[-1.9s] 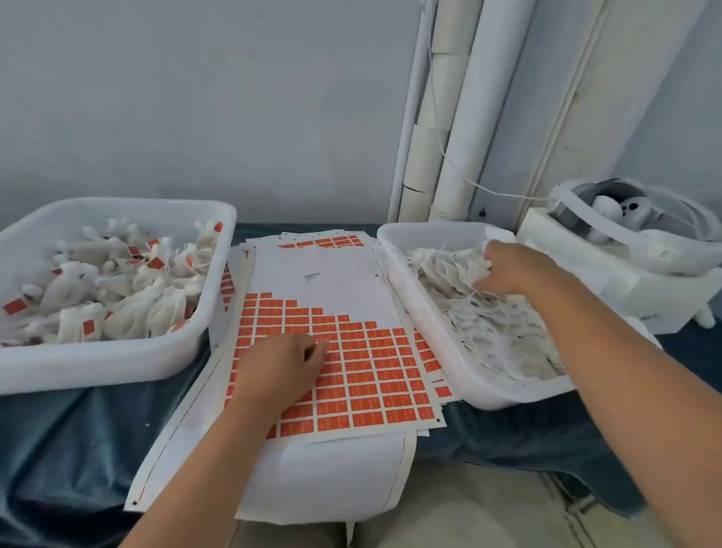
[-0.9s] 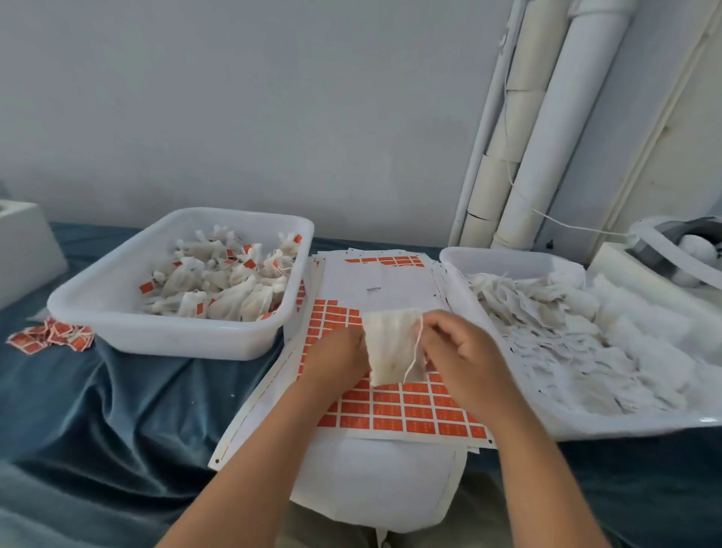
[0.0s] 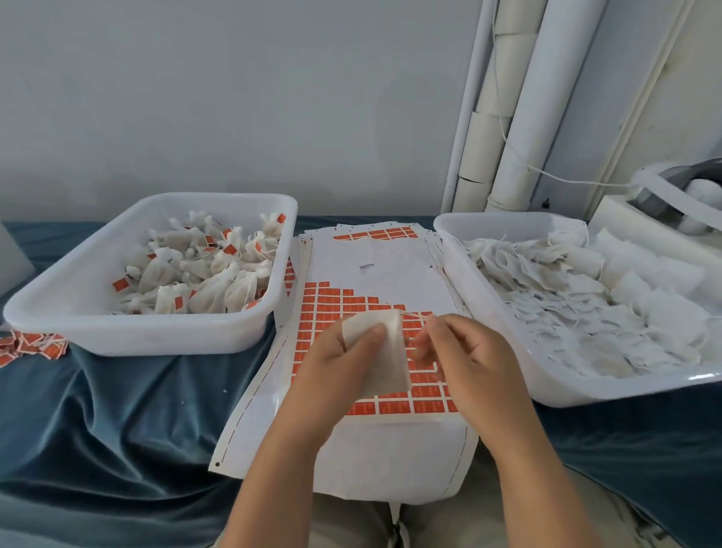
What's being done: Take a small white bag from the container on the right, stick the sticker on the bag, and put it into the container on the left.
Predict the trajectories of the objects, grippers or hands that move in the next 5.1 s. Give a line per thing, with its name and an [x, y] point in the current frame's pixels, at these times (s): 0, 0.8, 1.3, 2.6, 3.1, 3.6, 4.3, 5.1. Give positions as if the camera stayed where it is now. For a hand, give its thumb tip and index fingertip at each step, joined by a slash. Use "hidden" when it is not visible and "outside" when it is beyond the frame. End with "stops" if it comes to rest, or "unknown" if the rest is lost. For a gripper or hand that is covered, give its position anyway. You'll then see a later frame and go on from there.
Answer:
small white drawstring bag: [381, 353] [378, 351] [379, 349] hidden [9, 354] stops
small white drawstring bag: hidden hidden hidden hidden [498, 282] [490, 245] [395, 375] [382, 381]
right hand: [435, 314]/[419, 344] [439, 312]/[422, 315] [424, 285]/[445, 265] [533, 276]/[532, 276] [493, 271]/[485, 276] [498, 231]/[501, 200] [422, 355]/[414, 345] [449, 353]/[472, 372]

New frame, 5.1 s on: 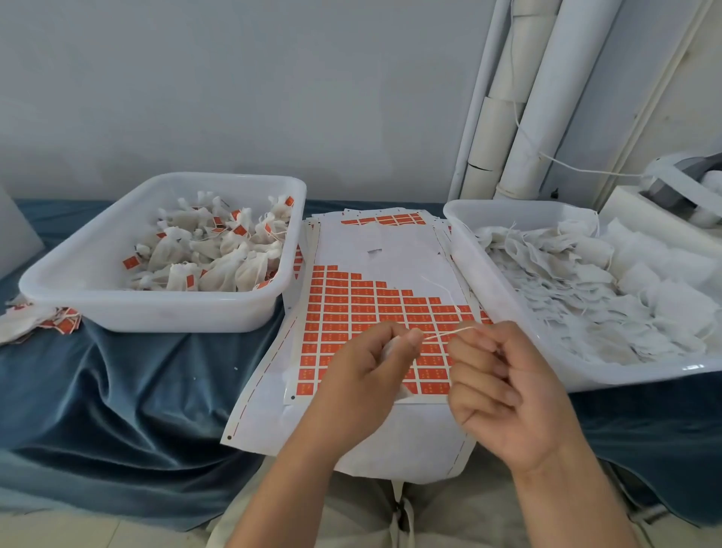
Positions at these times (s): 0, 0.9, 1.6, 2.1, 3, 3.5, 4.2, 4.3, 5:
small white drawstring bag: [395, 359] [415, 394] [413, 372] [431, 384] [427, 439] [415, 407] [390, 451] [388, 452] [386, 439]
left hand: [417, 327]/[421, 359] [445, 367]/[434, 405] [417, 333]/[447, 339] [432, 378]/[438, 407] [456, 385]/[470, 417] [443, 379]/[468, 403] [428, 374]/[447, 429] [425, 368]/[445, 431] [409, 346]/[426, 410]
right hand: [463, 333]/[484, 353] [487, 302]/[480, 334] [421, 360]/[407, 359] [432, 380]/[434, 400] [425, 383]/[432, 396] [432, 365]/[429, 378] [431, 380]/[419, 400] [434, 383]/[418, 403] [430, 357]/[422, 375]

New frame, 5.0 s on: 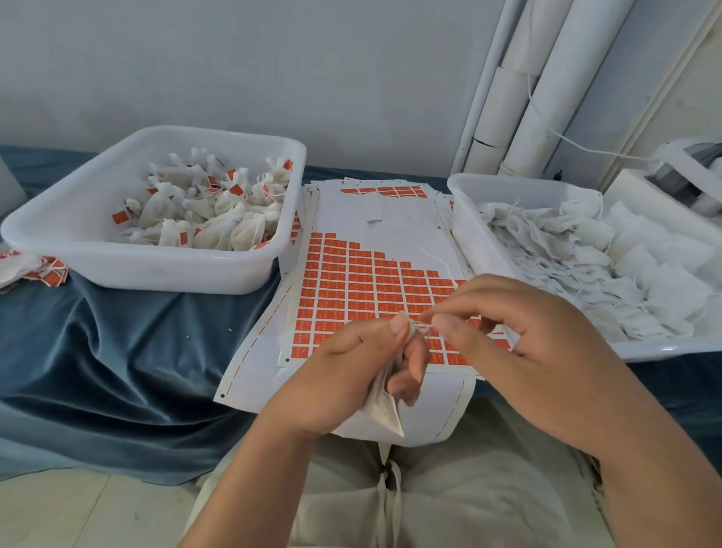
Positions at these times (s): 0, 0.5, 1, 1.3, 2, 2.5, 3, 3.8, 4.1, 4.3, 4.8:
small white drawstring bag: [385, 398] [385, 408] [383, 420] [389, 417] [392, 412] [392, 421] [393, 419] [414, 397] [430, 375] [433, 375] [414, 370]
left hand: [413, 308]/[426, 372] [416, 323]/[438, 380] [432, 333]/[448, 397] [433, 324]/[446, 388] [423, 321]/[445, 385] [426, 328]/[438, 391] [432, 325]/[442, 394] [438, 307]/[449, 372] [451, 321]/[458, 363] [445, 321]/[440, 335] [423, 294]/[426, 328]
right hand: [434, 319]/[425, 337] [436, 327]/[434, 337] [447, 358]/[435, 374] [447, 348]/[434, 355] [438, 333]/[426, 339] [447, 336]/[444, 345] [435, 342]/[425, 375] [450, 328]/[458, 356] [458, 322]/[479, 355] [451, 336]/[469, 365] [479, 329]/[475, 349]

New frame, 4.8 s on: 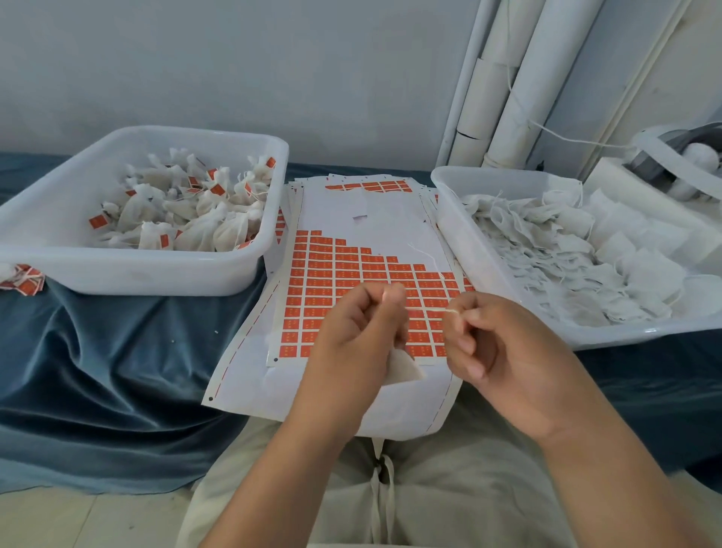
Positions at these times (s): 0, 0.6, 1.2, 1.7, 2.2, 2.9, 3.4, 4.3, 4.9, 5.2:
small white drawstring bag: [400, 364] [413, 366] [432, 382] [421, 388] [422, 383] [412, 371] [428, 361] [458, 344] [403, 378] [418, 385]
sheet of orange stickers: [370, 266] [370, 266] [370, 266] [385, 270] [392, 263] [397, 263] [367, 253] [372, 265] [366, 270] [366, 270]
orange sticker: hidden hidden hidden hidden hidden [377, 294] [384, 283] [447, 280] [413, 301] [364, 312]
left hand: [406, 287]/[411, 321] [427, 305]/[426, 344] [252, 331]/[240, 370] [312, 350]/[270, 376] [322, 309]/[322, 308] [363, 302]/[381, 303] [362, 312]/[370, 316] [321, 332]/[324, 352] [403, 314]/[413, 322] [366, 307]/[359, 326]
right hand: [462, 320]/[459, 340] [495, 308]/[492, 320] [443, 306]/[448, 318] [429, 317]/[433, 325] [438, 313]/[444, 317] [414, 304]/[407, 325] [396, 277]/[386, 290] [472, 273]/[483, 318] [437, 293]/[423, 324] [417, 315]/[435, 257]

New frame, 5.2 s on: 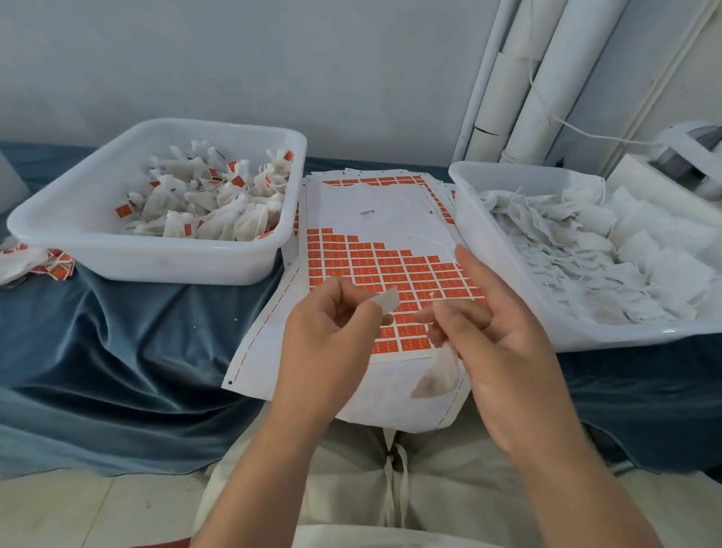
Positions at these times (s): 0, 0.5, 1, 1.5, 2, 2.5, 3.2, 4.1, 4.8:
small white drawstring bag: [438, 374] [396, 406] [375, 408] [367, 416] [372, 381] [367, 393] [367, 398] hidden [207, 201]
orange sticker: [385, 302] [416, 332] [420, 324] [414, 328] [420, 316] [420, 329] [421, 340] [413, 314] [226, 208]
left hand: [386, 297]/[379, 315] [407, 326]/[405, 338] [411, 306]/[411, 331] [404, 308]/[407, 328] [382, 279]/[417, 311] [417, 313]/[425, 333] [416, 325]/[418, 331] [398, 294]/[410, 305] [229, 192]/[221, 212]
right hand: [437, 306]/[457, 249] [427, 308]/[428, 252] [433, 303]/[442, 262] [431, 301]/[441, 270] [443, 293]/[453, 273] [436, 297]/[445, 275] [436, 293]/[435, 260] [431, 305]/[420, 335] [464, 298]/[453, 324]

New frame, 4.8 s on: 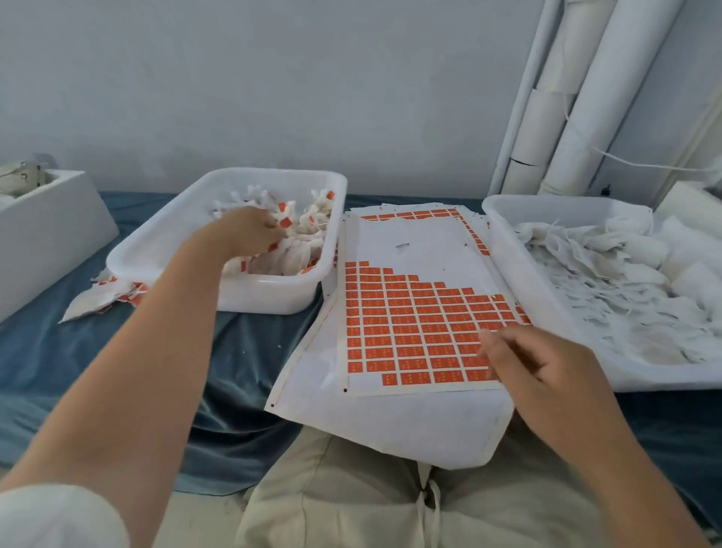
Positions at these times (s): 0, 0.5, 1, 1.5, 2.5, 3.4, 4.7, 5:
small white drawstring bag: hidden hidden [565, 265] [538, 299] [454, 368] [456, 407] [428, 465] [461, 441]
left hand: [277, 232]/[269, 249] [384, 232]/[386, 253] [440, 331]/[440, 351] [491, 341]/[490, 303] [486, 342]/[493, 353] [491, 390]/[484, 404] [471, 418]/[466, 436] [483, 416]/[509, 451]
right hand: [489, 334]/[480, 359] [558, 297]/[558, 274] [591, 253]/[585, 260] [561, 257]/[550, 261] [499, 344]/[517, 367] [543, 312]/[534, 329] [465, 420]/[481, 425] [466, 391]/[472, 400]

